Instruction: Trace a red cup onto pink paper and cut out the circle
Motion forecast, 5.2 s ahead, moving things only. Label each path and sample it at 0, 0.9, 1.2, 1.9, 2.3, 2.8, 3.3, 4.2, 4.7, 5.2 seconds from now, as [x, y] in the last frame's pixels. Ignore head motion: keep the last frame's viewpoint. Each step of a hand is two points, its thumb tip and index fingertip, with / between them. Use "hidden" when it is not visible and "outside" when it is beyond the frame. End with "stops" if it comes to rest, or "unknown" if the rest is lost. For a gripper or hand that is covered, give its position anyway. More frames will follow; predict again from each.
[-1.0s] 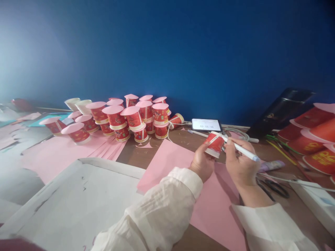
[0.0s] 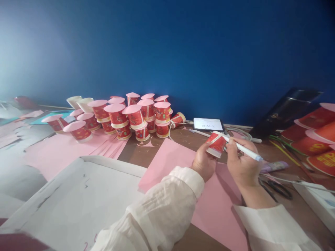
left hand: [211, 141]/[215, 137] [211, 142]/[215, 138] [211, 142]/[215, 138] [211, 141]/[216, 138] [211, 141]/[216, 138] [211, 142]/[215, 138] [214, 141]/[217, 138] [220, 143]/[219, 139] stops

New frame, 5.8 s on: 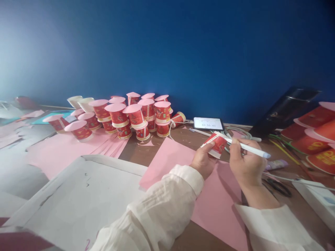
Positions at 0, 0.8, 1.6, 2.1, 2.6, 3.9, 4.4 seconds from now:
white marker pen with blue end: [248, 148] [248, 148] [248, 148] [248, 148] [248, 149] [246, 152] [237, 151]
right hand: [234, 141]/[234, 141] [234, 141]/[234, 141] [234, 141]/[234, 142] [234, 141]/[233, 142] [233, 142]/[233, 143] [232, 143]/[230, 145] [227, 144]/[225, 143]

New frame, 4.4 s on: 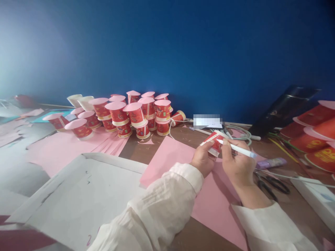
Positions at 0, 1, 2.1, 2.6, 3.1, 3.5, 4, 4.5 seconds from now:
white marker pen with blue end: [237, 149] [242, 148] [246, 148] stops
right hand: [226, 142]/[224, 141] [231, 142]/[229, 143] stops

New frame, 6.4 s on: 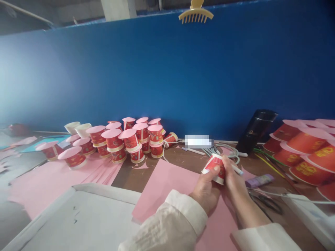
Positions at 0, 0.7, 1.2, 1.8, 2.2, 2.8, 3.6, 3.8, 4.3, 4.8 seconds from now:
small red paper cup: [215, 169] [204, 165] [205, 164] [205, 165] [204, 165] [204, 165] [205, 167] [206, 167] [206, 167] [213, 167]
white marker pen with blue end: hidden [229, 169] [228, 169] [227, 169] [227, 169] [227, 169] [228, 169] [228, 169] [228, 169] [240, 170]
left hand: [218, 167]/[221, 161] [212, 163]/[212, 157] [213, 164]/[212, 159] [213, 164]/[212, 160] [213, 165]/[211, 160] [213, 165]/[211, 160] [210, 165]/[209, 160] [210, 165]/[209, 160] [209, 164]/[208, 159] [212, 164]/[213, 159]

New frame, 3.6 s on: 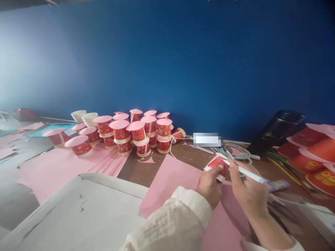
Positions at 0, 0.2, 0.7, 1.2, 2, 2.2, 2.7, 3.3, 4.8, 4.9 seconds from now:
small red paper cup: [218, 167] [218, 167] [218, 167] [227, 167] [236, 167] [234, 167] [225, 167] [220, 166] stops
white marker pen with blue end: [245, 172] [245, 172] [246, 172] [257, 174] [252, 173] [250, 172] [247, 171] [255, 177] [251, 174] [251, 174]
left hand: [224, 166]/[222, 160] [224, 166]/[221, 160] [223, 165]/[221, 159] [226, 165]/[227, 160] [216, 158]/[241, 160] [234, 167]/[245, 162] [231, 166]/[232, 160] [222, 164]/[222, 159] stops
right hand: [233, 164]/[228, 160] [233, 164]/[228, 160] [233, 165]/[228, 160] [247, 161]/[236, 156] [247, 160]/[238, 158] [245, 160]/[238, 158] [237, 161]/[236, 155] [240, 166]/[238, 163] stops

